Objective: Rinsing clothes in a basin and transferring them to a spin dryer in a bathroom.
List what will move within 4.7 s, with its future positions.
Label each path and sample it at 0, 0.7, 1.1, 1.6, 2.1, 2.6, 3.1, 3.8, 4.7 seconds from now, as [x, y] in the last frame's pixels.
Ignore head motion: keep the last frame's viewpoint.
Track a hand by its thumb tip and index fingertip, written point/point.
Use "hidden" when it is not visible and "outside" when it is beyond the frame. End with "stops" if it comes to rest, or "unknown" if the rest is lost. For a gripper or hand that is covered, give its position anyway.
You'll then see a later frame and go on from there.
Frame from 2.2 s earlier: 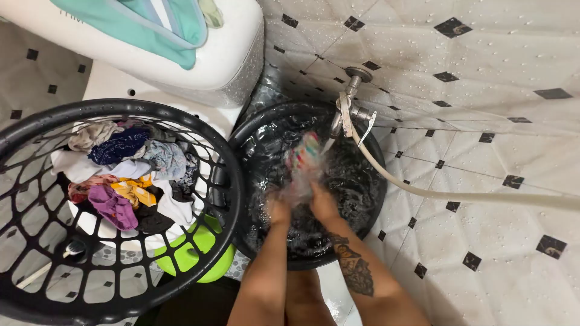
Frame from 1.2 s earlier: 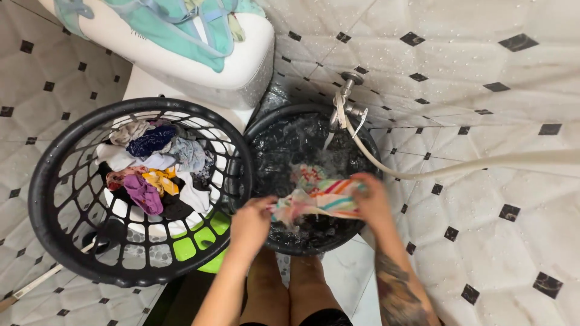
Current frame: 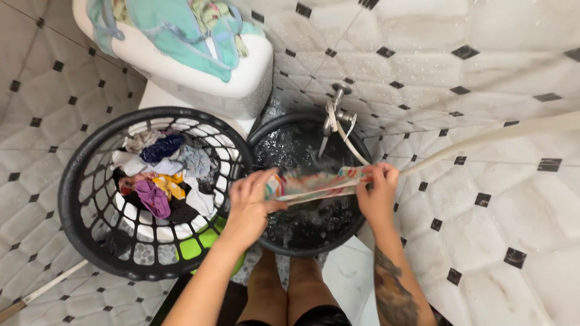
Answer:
rainbow striped cloth: [317, 184] [300, 170] [299, 171] [322, 199] [297, 158] [287, 176] [276, 184] [278, 192] [326, 188]
left hand: [270, 208]/[279, 206] [292, 184]/[288, 161] [273, 202]/[273, 187] [364, 252]/[365, 252] [299, 202]/[297, 193] [279, 174]/[290, 174] [280, 170]/[289, 175] [281, 176]/[289, 181] [286, 198]/[293, 195]
right hand: [363, 183]/[366, 172] [324, 180]/[320, 161] [315, 200]/[314, 187] [393, 223]/[379, 205] [304, 176]/[307, 175] [298, 178]/[301, 188] [276, 200]/[277, 207] [276, 200]/[276, 205] [383, 223]/[378, 222]

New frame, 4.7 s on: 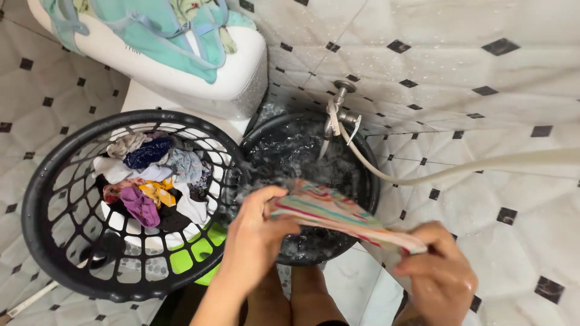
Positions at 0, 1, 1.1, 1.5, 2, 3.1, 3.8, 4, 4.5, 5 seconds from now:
rainbow striped cloth: [335, 216] [307, 207] [311, 221] [315, 220] [289, 162] [324, 229] [346, 237] [320, 241] [269, 250] outside
left hand: [286, 227]/[295, 225] [279, 228]/[280, 194] [276, 253]/[281, 213] [248, 282]/[234, 263] [277, 206]/[279, 201] [274, 215]/[301, 189] [360, 184]/[372, 178] [346, 215]/[350, 203] [237, 172]/[242, 152] outside
right hand: [404, 260]/[399, 261] [337, 204]/[331, 198] [364, 216]/[357, 205] [423, 266]/[421, 262] [301, 206]/[294, 195] [364, 203]/[331, 197] outside [270, 300]/[268, 289] [290, 322]/[278, 311] outside

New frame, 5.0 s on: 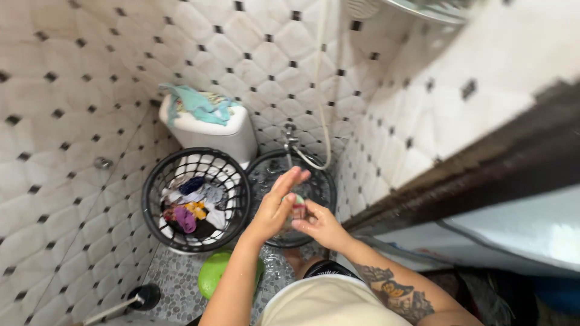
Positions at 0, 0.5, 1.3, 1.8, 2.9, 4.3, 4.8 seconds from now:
rainbow striped cloth: [298, 206] [457, 276] outside outside hidden hidden hidden
white garment: [216, 218] [216, 218] [216, 218] [216, 218] [216, 218] [191, 209] [181, 207]
left hand: [295, 196]/[297, 168] [405, 266]/[397, 259] outside outside [378, 258]/[360, 243] [223, 230]/[219, 227] [224, 227]/[224, 226]
right hand: [296, 222]/[292, 210] [492, 294]/[501, 291] outside outside [409, 265]/[390, 260] [194, 209]/[192, 200] [231, 202]/[230, 196]

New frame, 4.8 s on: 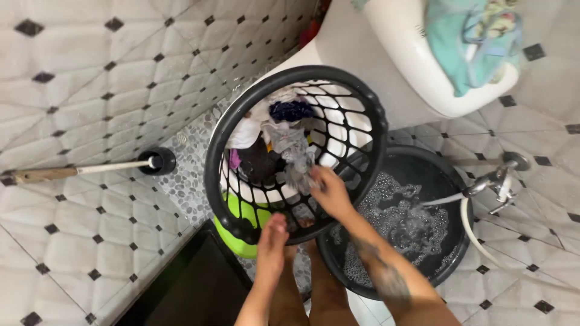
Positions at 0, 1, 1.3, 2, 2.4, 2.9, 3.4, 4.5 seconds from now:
grey and navy patterned garment: [297, 158] [374, 218] [426, 228] [403, 236] [361, 218] outside [471, 247] [412, 245]
left hand: [282, 228]/[281, 218] [352, 229]/[354, 227] [412, 237]/[407, 224] [370, 245]/[373, 221] [336, 231]/[340, 222] outside [474, 291]/[464, 284] [415, 225]/[409, 222]
right hand: [311, 187]/[316, 179] [383, 229]/[387, 219] [451, 244]/[446, 242] [431, 267]/[438, 258] [361, 241]/[364, 244] outside [489, 262]/[476, 246] [426, 252]/[410, 235]

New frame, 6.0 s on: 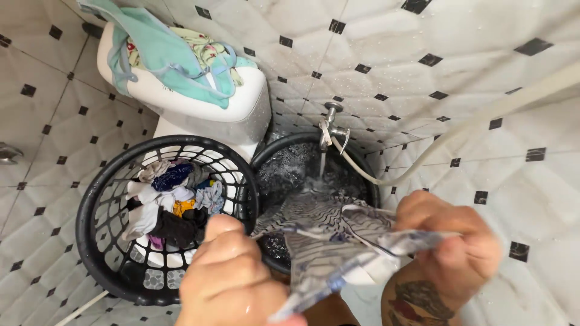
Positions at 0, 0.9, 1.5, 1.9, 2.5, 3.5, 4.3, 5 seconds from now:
grey and navy patterned garment: [335, 240] [298, 202] [329, 204] [305, 212] [302, 203] outside outside outside
left hand: [309, 306]/[289, 291] [310, 229]/[306, 224] [324, 207]/[319, 201] [281, 205]/[288, 172] [311, 184]/[321, 179] outside outside outside
right hand: [445, 242]/[421, 235] [293, 232]/[293, 219] [378, 196]/[370, 191] [329, 190]/[306, 188] [279, 227]/[290, 229] outside/[356, 299] outside outside

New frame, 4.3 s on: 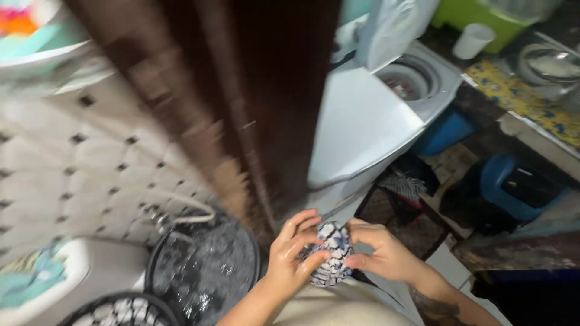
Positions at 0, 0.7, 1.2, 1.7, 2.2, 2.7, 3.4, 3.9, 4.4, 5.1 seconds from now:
grey and navy patterned garment: [331, 254] [480, 128] [419, 58] [389, 84] hidden hidden hidden hidden hidden hidden
grey garment with pink print: outside outside outside outside outside outside [140, 311] outside [184, 254] [219, 257]
left hand: [329, 252]/[319, 241] [451, 100]/[443, 104] [408, 76]/[391, 58] [390, 99]/[378, 79] [361, 199]/[349, 189] [237, 300]/[217, 296] outside outside [182, 286]/[164, 287] [231, 263]/[219, 270]
right hand: [345, 264]/[350, 252] [472, 115]/[470, 100] [435, 41]/[429, 42] [381, 101]/[380, 97] [373, 184]/[362, 187] [239, 291]/[224, 293] [149, 304]/[143, 306] outside [220, 220]/[218, 216] [231, 254]/[233, 250]

